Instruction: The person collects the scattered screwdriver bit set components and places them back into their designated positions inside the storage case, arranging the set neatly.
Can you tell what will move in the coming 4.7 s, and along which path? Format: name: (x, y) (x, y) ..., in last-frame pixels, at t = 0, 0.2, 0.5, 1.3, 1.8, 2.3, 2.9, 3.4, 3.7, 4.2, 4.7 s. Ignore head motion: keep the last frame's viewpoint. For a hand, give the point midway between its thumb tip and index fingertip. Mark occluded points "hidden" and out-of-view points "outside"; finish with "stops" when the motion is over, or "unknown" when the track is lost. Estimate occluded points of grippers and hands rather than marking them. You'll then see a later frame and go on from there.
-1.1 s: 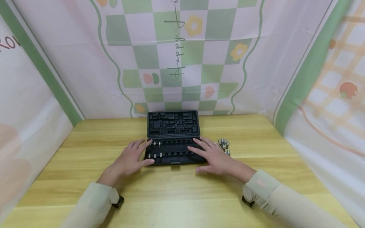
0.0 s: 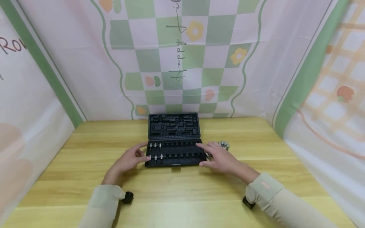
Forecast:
silver socket bit: (208, 156) (208, 156) (208, 156) (207, 155) (207, 155) (208, 155) (206, 152) (202, 152) (200, 154) stops
right hand: (205, 154) (206, 153) (209, 153) (213, 155) (213, 155) (216, 155) (213, 152) (209, 152) stops

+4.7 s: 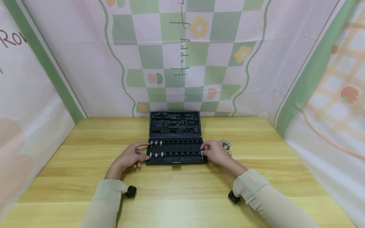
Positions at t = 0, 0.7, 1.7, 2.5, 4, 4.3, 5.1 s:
silver socket bit: hidden hidden (211, 147) (210, 148) (204, 140) (202, 139) (199, 141)
right hand: (208, 151) (208, 150) (216, 148) (216, 149) (211, 141) (209, 139) (207, 139)

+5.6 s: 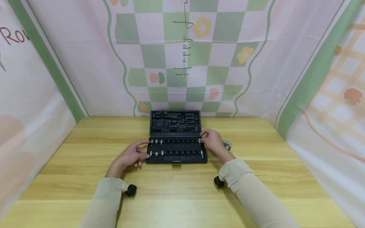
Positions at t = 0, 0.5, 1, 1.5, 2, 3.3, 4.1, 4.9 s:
right hand: (208, 138) (207, 138) (207, 138) (207, 138) (207, 138) (217, 142) (216, 141) (213, 136)

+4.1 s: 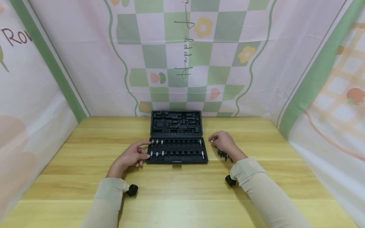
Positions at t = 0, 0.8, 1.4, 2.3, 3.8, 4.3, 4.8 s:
silver socket bit: (212, 141) (208, 139) (201, 139) (196, 141) stops
right hand: (217, 142) (214, 136) (208, 137) (203, 139) (206, 137) (213, 137) (218, 142)

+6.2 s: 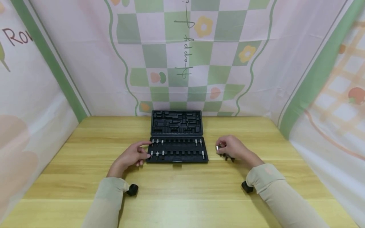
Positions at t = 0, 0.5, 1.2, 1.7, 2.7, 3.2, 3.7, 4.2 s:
silver socket bit: (217, 148) (216, 147) (211, 145) (208, 147) (199, 151) stops
right hand: (224, 150) (223, 148) (218, 144) (214, 145) (206, 149) stops

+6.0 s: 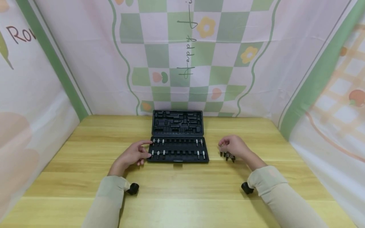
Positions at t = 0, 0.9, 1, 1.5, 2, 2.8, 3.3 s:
silver socket bit: (221, 151) (221, 149) (221, 149) (217, 150) (212, 148) (202, 148) (197, 150)
right hand: (226, 147) (228, 150) (228, 150) (224, 149) (219, 147) (210, 146) (204, 148)

